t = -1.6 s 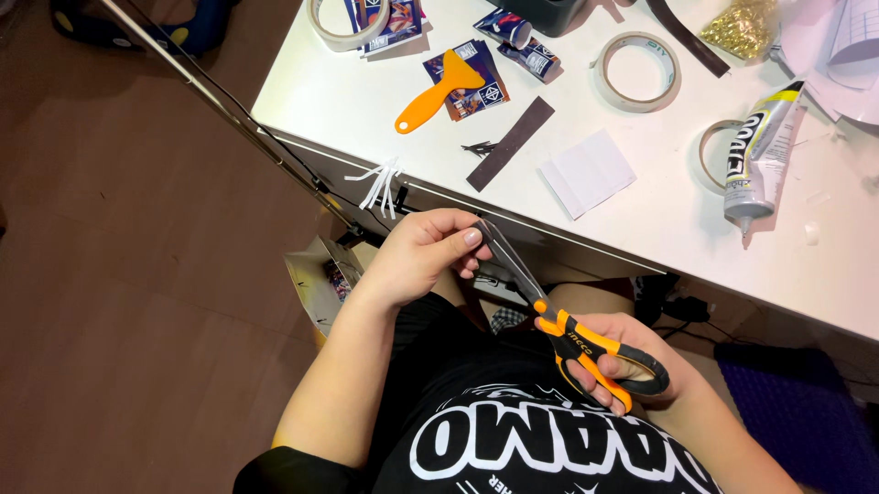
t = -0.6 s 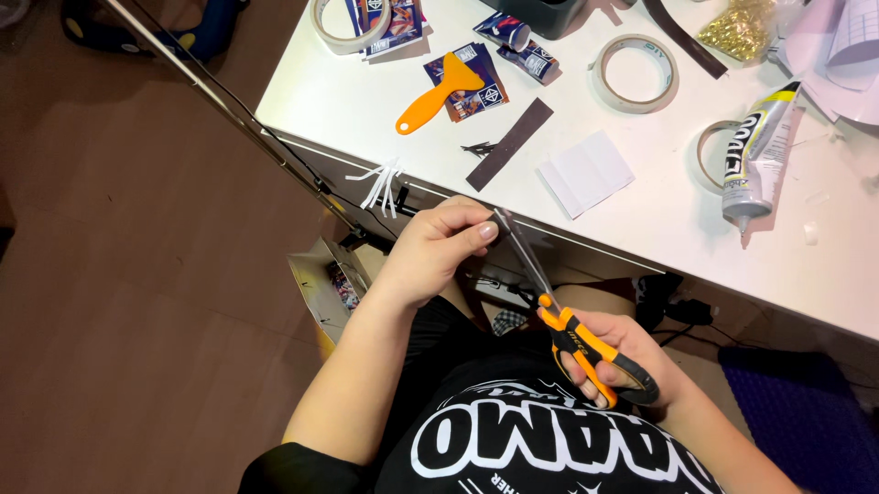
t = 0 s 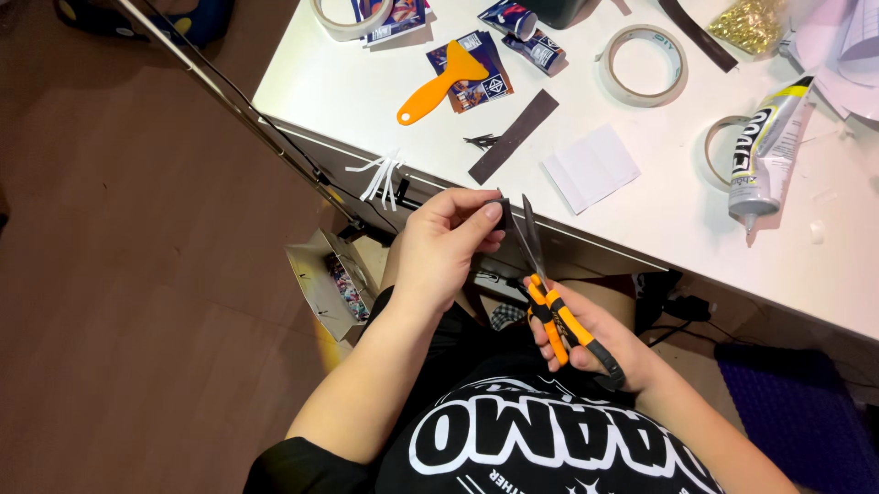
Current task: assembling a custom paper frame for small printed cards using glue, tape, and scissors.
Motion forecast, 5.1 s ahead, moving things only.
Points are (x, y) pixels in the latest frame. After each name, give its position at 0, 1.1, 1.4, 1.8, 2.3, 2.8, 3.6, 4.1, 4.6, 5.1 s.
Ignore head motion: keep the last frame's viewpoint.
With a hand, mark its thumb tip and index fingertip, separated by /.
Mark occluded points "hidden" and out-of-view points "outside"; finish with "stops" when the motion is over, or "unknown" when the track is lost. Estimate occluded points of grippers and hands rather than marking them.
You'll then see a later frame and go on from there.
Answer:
orange and black scissors: (552, 299) (507, 265) (500, 252) (491, 241) (483, 233) (480, 226) (514, 242) (532, 223) (507, 256) (503, 253)
small black magnet piece: (503, 214) (472, 199) (463, 186) (460, 175) (458, 171) (456, 168) (494, 200) (508, 219) (475, 194) (470, 194)
left hand: (495, 206)/(494, 194) (465, 190)/(459, 186) (455, 175)/(451, 172) (452, 165)/(450, 162) (448, 158)/(448, 160) (444, 160)/(441, 157) (483, 199)/(476, 190) (500, 218)/(504, 204) (467, 190)/(466, 184) (460, 190)/(459, 186)
right hand: (570, 361)/(535, 282) (508, 316)/(495, 252) (497, 299)/(487, 240) (487, 288)/(481, 235) (477, 277)/(477, 230) (482, 267)/(476, 226) (510, 292)/(500, 233) (529, 280)/(517, 222) (516, 310)/(497, 242) (513, 310)/(495, 240)

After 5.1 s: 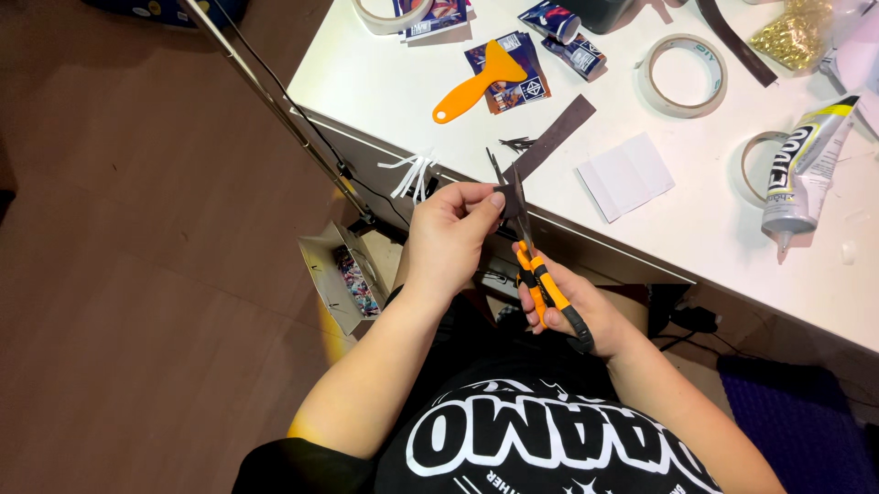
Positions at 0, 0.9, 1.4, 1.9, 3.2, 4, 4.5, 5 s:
orange and black scissors: (533, 261) (504, 236) (500, 233) (500, 233) (734, 229) (744, 237) stops
small black magnet piece: (507, 200) (483, 176) (482, 174) (481, 175) (586, 240) (606, 264) (619, 270) (621, 267)
E7000 glue tube: (805, 167) (805, 167) (805, 167) (805, 167) (805, 167) (865, 163) outside outside
left hand: (497, 196)/(495, 191) (476, 171)/(477, 166) (472, 170)/(476, 168) (471, 172)/(473, 169) (582, 247)/(580, 233) (601, 268)/(602, 255) (611, 271)/(614, 257) (620, 291)/(616, 258)
right hand: (543, 319)/(524, 246) (507, 282)/(498, 235) (498, 275)/(499, 227) (498, 273)/(497, 233) (720, 280)/(742, 234) (825, 202)/(874, 164) (650, 286)/(658, 265) (636, 278)/(625, 276)

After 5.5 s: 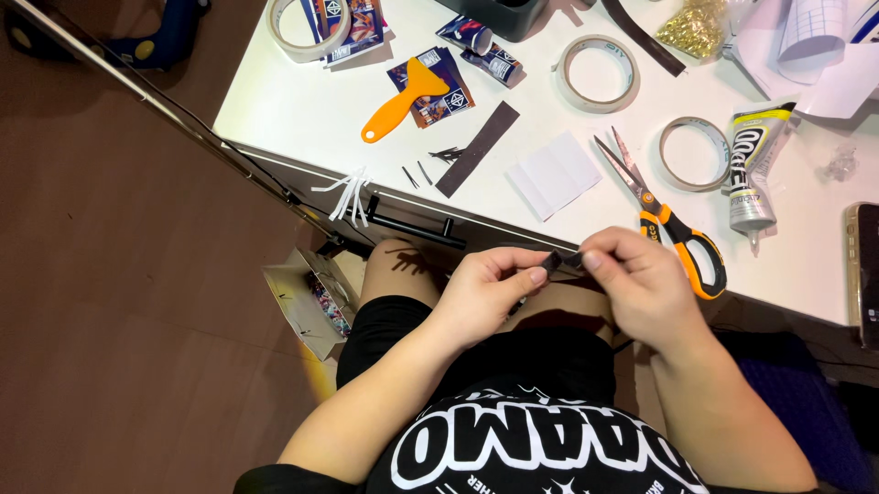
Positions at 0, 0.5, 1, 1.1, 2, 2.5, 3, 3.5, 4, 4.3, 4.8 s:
small black magnet piece: (551, 262) (534, 255) (530, 251) (529, 252) (556, 258) (546, 252) (558, 274) (559, 277) (559, 275) (562, 281) (548, 280)
small black magnet piece: (573, 259) (606, 215) stops
thin white tape roll: (694, 154) (694, 154) (691, 146) (705, 132) (602, 247) (652, 253) (647, 239) (647, 243) (656, 259) (662, 256) (635, 253)
left hand: (544, 270)/(548, 252) (524, 264)/(525, 250) (523, 260)/(522, 265) (521, 259)/(520, 263) (549, 268)/(548, 270) (539, 261)/(540, 265) (553, 290)/(555, 276) (544, 286)/(562, 271) (560, 290)/(563, 270) (563, 293)/(567, 275) (555, 286)/(555, 279)
right hand: (595, 247)/(581, 254) (629, 208)/(628, 203) (685, 180)/(682, 190) (691, 164)/(691, 161) (582, 295)/(574, 265) (570, 268)/(576, 257) (562, 281)/(583, 265) (560, 282)/(579, 267) (571, 270)/(586, 268) (577, 265)/(593, 261) (563, 275)/(574, 261)

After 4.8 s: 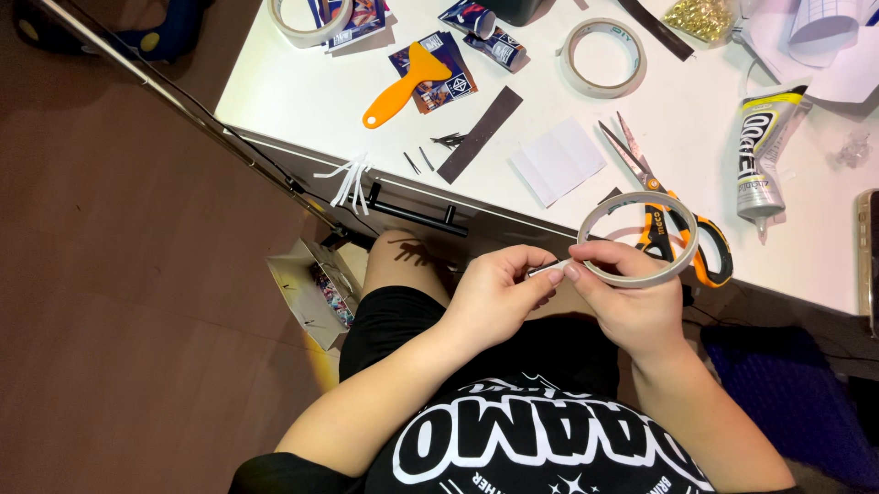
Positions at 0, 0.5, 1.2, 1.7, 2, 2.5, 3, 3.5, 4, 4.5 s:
small black magnet piece: (549, 268) (554, 271) (532, 251) (515, 237) (536, 247) (562, 274) (551, 249) (550, 256) (550, 266) (557, 259)
thin white tape roll: (637, 239) (641, 253) (711, 306) (662, 156) (679, 152) stops
left hand: (556, 274)/(557, 267) (551, 268)/(559, 276) (500, 220)/(505, 225) (513, 242)/(509, 239) (534, 250)/(528, 256) (545, 268)/(559, 274) (532, 254)/(538, 260) (534, 271)/(543, 271) (536, 275)/(542, 270) (537, 267)/(541, 271)
right hand: (565, 263)/(576, 248) (566, 265)/(574, 257) (638, 283)/(628, 285) (686, 207)/(686, 213) (623, 220)/(631, 201) (575, 242)/(576, 283) (554, 261)/(552, 258) (556, 269)/(554, 268) (562, 267)/(558, 269) (739, 199)/(753, 162)

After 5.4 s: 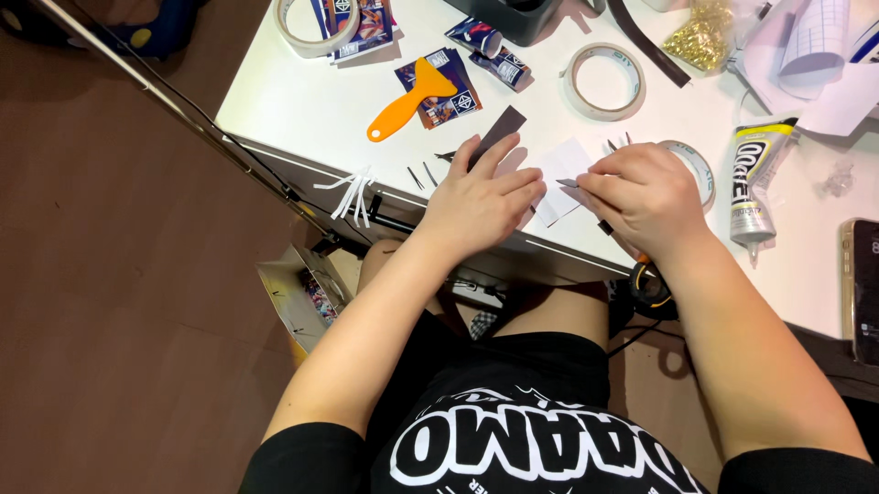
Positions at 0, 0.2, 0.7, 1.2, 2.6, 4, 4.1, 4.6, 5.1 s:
left hand: (526, 200)/(543, 181) (525, 202)/(540, 186) (526, 201)/(541, 188) (525, 203)/(541, 189) (528, 198)/(546, 187) (506, 171)/(499, 168) (506, 182)/(501, 171) (314, 133)/(371, 104) (519, 211)/(527, 198)
right hand: (578, 182)/(582, 182) (567, 181)/(571, 185) (570, 190)/(567, 195) (569, 194)/(563, 192) (586, 171)/(580, 155) (689, 208)/(694, 221) (697, 208)/(694, 222) (624, 267)/(617, 267) (667, 198)/(671, 179)

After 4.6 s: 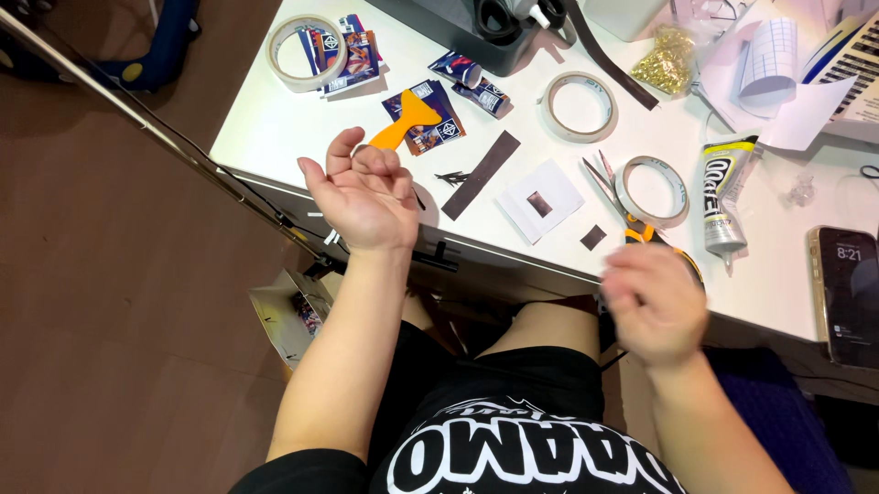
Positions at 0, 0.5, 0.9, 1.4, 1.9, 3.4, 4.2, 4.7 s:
orange and black scissors: (636, 231) (636, 231) (636, 231) (636, 231) (636, 231) (644, 205) stops
small black magnet piece: (592, 237) (592, 237) (592, 237) (591, 237) (593, 229) (524, 164) stops
thin white tape roll: (651, 191) (651, 191) (644, 155) (654, 149) stops
orange plastic scraper: (405, 121) (405, 121) (405, 121) (405, 121) (405, 121) (405, 121) (418, 106) (417, 98)
left hand: (306, 163)/(360, 134) (504, 230)/(511, 217) (525, 254)/(515, 229) (524, 262)/(510, 228) (521, 270)/(509, 229) (418, 164)/(419, 156) (433, 132)/(415, 138) (412, 106)/(409, 117)
right hand: (605, 280)/(599, 280) (643, 213)/(646, 195) (652, 182)/(636, 171) (594, 256)/(605, 231) (595, 246)/(598, 218) (659, 237)/(648, 224) (651, 227)/(649, 219) (643, 224)/(645, 217)

